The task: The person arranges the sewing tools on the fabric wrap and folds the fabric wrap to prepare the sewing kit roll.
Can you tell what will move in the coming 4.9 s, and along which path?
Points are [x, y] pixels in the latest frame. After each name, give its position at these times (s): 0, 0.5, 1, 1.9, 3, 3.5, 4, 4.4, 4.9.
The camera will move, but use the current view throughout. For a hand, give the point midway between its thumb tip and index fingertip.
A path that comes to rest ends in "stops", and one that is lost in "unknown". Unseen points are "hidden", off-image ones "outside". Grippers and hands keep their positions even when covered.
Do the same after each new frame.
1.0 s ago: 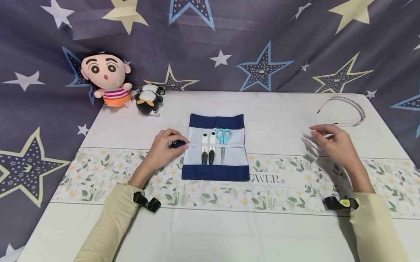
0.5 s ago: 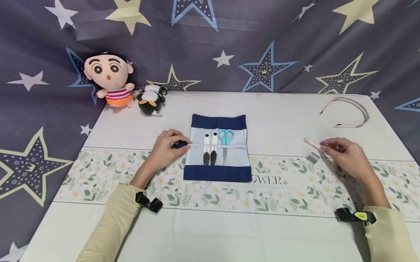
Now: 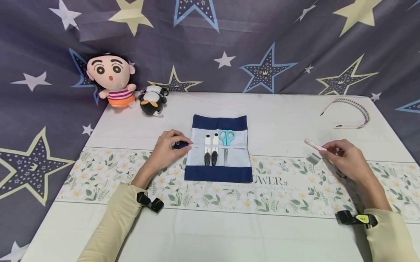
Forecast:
small pink seam ripper: [316, 146] [315, 144] [310, 136] [267, 127] [211, 133] [202, 136] [199, 136] stops
right hand: [317, 149] [317, 143] [313, 133] [269, 122] [211, 126] [200, 129] [197, 128] [196, 127] [194, 127]

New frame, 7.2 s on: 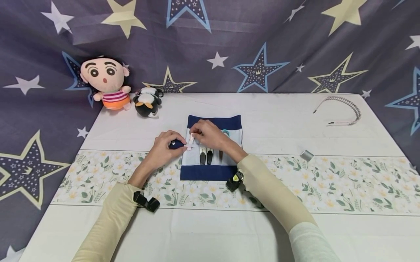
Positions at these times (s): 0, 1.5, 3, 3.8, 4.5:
left hand: [183, 146] [183, 146] [192, 141] [220, 145] [227, 148]
right hand: [187, 134] [185, 140] [253, 128] [302, 141] [305, 156]

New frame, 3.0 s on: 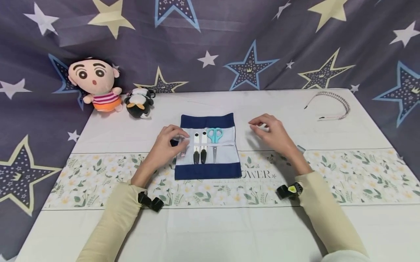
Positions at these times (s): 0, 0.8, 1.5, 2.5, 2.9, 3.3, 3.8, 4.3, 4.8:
silver ring thimble: [301, 149] [301, 149] [299, 151] [288, 148] [279, 143] [265, 138] [250, 135] [239, 134] [236, 133]
left hand: [185, 140] [213, 144] [220, 147] [219, 145] unknown
right hand: [245, 125] [293, 137] [297, 152] [287, 147] [277, 142] [263, 138] [248, 134] [236, 133] [234, 131]

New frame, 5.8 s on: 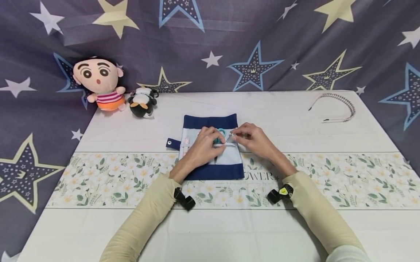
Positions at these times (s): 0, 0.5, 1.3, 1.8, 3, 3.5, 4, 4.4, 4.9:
silver ring thimble: [231, 138] [230, 138] [230, 138] [231, 139] [231, 144] [230, 144] [231, 144] [229, 148] [229, 148]
left hand: [221, 145] [221, 145] [221, 145] [221, 145] [221, 145] [221, 145] [221, 145] [214, 144] [184, 150]
right hand: [228, 135] [227, 135] [227, 136] [227, 137] [226, 140] [226, 141] [226, 138] [229, 128] [233, 117]

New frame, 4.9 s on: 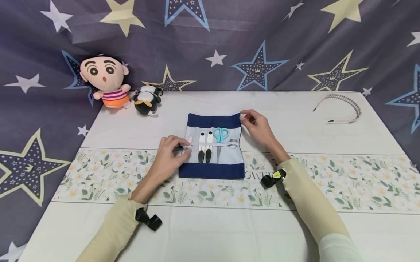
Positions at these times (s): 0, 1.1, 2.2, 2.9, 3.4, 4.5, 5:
navy and light blue fabric wrap: [212, 146] [212, 147] [212, 147] [216, 141] [222, 138] [226, 139] [226, 139]
left hand: [187, 149] [177, 173] [174, 169] [173, 144] [180, 128] [193, 124] [198, 158]
right hand: [236, 116] [233, 114] [238, 118] [251, 132] [258, 144] [255, 163] [252, 164]

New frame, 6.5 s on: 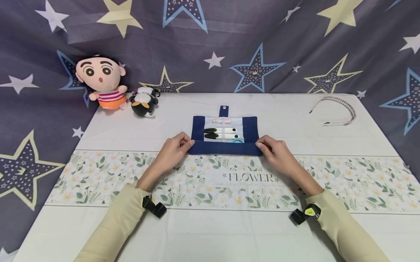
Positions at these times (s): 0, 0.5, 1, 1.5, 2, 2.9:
left hand: [189, 143] [189, 140] [191, 141] [195, 149] [192, 147] [190, 142]

